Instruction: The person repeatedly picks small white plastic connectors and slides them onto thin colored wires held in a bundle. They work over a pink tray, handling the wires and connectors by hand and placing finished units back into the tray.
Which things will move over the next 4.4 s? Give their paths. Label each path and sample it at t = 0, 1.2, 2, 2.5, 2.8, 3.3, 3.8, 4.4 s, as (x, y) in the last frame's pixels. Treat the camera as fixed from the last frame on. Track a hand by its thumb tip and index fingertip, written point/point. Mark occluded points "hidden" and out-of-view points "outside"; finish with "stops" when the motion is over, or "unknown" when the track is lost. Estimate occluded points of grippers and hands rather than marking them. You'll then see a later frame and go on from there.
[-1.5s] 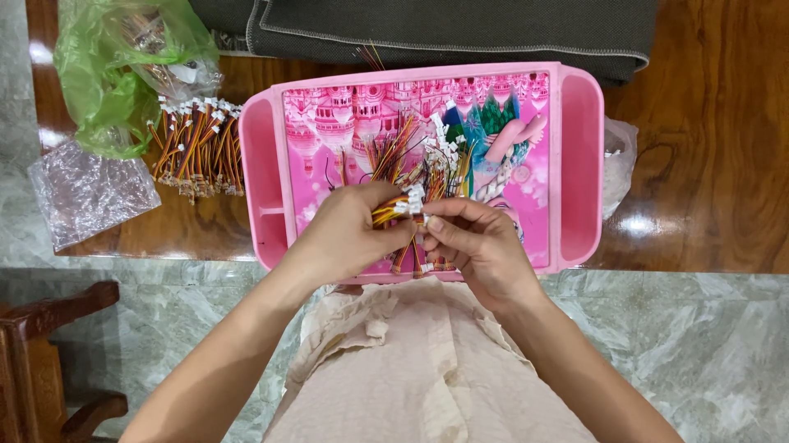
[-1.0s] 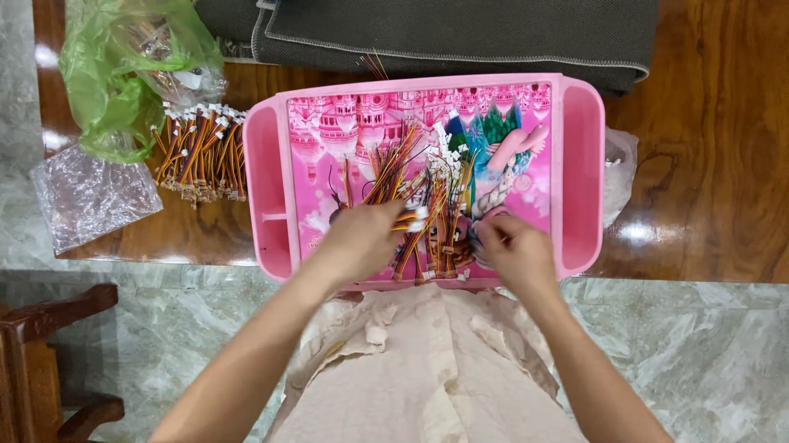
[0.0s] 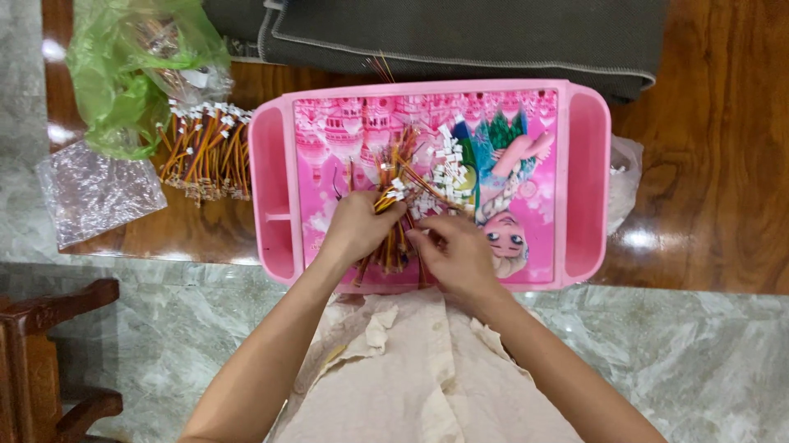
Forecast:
bundle of colored wires with white connectors: (390, 197) (331, 177) (380, 186) (379, 198) (379, 199) (378, 190) (345, 183) (312, 139)
pile of loose colored wires: (394, 219) (329, 231) stops
single set of thin colored wires: (427, 187) (427, 187) (427, 187) (427, 187) (421, 181) (499, 185) (409, 141) (360, 182)
handful of small white connectors: (451, 160) hidden (465, 196) hidden hidden hidden (417, 271) (403, 265)
left hand: (406, 210)/(392, 217) (352, 200)/(335, 210) (381, 202)/(386, 190) (379, 219)/(388, 196) (380, 221)/(386, 197) (383, 206)/(386, 197) (385, 207)/(391, 203) (363, 158)/(368, 160)
right hand: (407, 233)/(412, 223) (400, 162)/(416, 169) (466, 147)/(447, 158) (456, 212)/(458, 193) (460, 208)/(461, 193) (529, 209)/(512, 216) (400, 219)/(408, 259) (375, 255)/(363, 263)

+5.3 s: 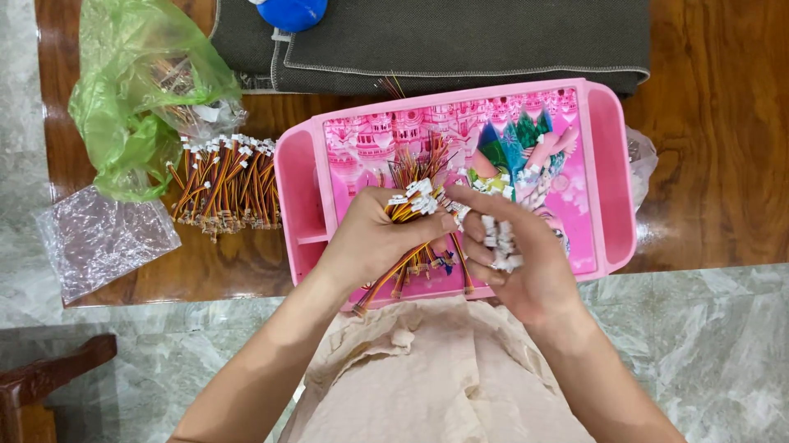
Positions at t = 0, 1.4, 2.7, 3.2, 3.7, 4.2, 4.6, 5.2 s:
bundle of colored wires with white connectors: (411, 204) (424, 221) (415, 225) (418, 223) (406, 205) (418, 212) (414, 228) (407, 213)
single set of thin colored wires: (397, 267) (403, 264) (374, 269) (379, 261) (384, 254) (385, 265) (341, 287) (387, 256)
handful of small white connectors: (499, 244) (498, 241) (497, 246) (491, 248) (493, 238) (496, 240) (498, 241) (485, 254)
small white plastic connector: (460, 212) (468, 246) (447, 246) (446, 251) (451, 243) (449, 241) (451, 237) (442, 248)
left hand: (448, 226)/(450, 227) (459, 263)/(452, 261) (434, 265)/(423, 265) (425, 261)/(423, 260) (437, 239)/(435, 238) (440, 234)/(443, 233) (432, 253)/(431, 254) (435, 254)/(430, 250)
right hand: (483, 198)/(449, 192) (464, 248)/(454, 230) (457, 254)/(450, 239) (450, 255)/(447, 240) (457, 245)/(452, 232) (454, 247)/(451, 231) (453, 241)/(453, 226) (443, 250)/(444, 235)

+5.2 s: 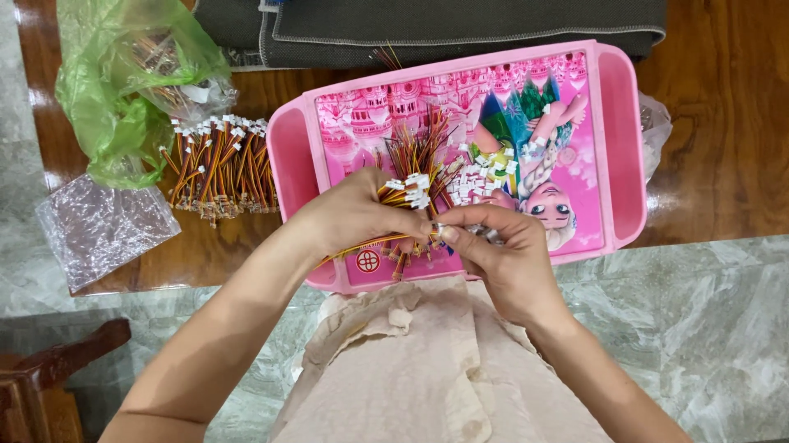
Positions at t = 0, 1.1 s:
bundle of colored wires with white connectors: (402, 193) (422, 216)

